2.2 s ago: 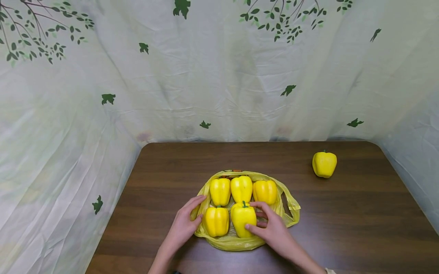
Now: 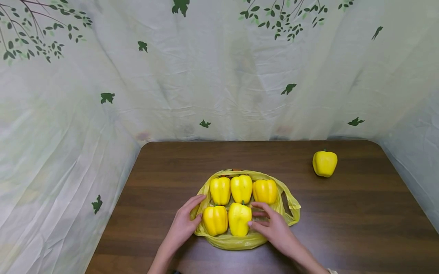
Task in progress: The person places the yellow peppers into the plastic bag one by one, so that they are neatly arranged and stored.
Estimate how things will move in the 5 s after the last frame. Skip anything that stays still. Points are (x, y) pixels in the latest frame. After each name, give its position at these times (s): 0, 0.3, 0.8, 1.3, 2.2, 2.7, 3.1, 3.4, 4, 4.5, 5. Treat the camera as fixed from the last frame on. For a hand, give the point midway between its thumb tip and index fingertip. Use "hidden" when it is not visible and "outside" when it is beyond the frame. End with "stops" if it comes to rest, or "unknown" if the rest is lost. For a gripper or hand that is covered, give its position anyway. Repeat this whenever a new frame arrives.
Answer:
right hand: (242, 213) (246, 212) (255, 208) (267, 203) (286, 196) (296, 191) (305, 188) (312, 184) (325, 172) (327, 166) (327, 163)

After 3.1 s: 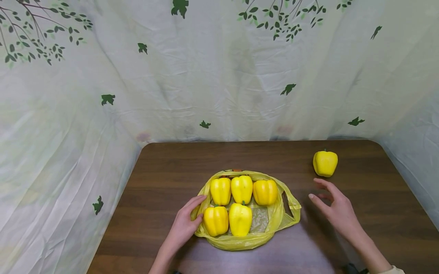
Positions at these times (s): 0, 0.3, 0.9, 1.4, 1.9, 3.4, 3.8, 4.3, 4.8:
yellow bell pepper: (325, 164) (325, 164) (325, 164) (325, 164) (325, 164) (325, 162) (326, 163) (327, 168) (328, 174)
right hand: (305, 188) (313, 184) (325, 172) (327, 166) (327, 162) (323, 159) (323, 160) (326, 165) (327, 170)

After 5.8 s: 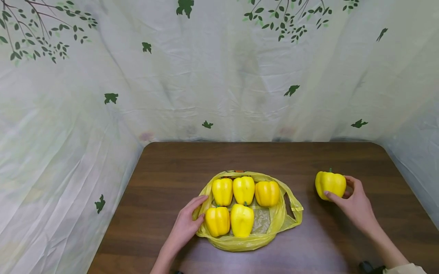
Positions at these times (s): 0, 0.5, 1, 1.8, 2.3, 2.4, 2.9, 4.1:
yellow bell pepper: (331, 185) (327, 191) (320, 195) (310, 203) (301, 207) (300, 208) (289, 214) (275, 218)
right hand: (330, 183) (326, 189) (319, 191) (308, 198) (300, 202) (297, 203) (287, 209) (270, 215)

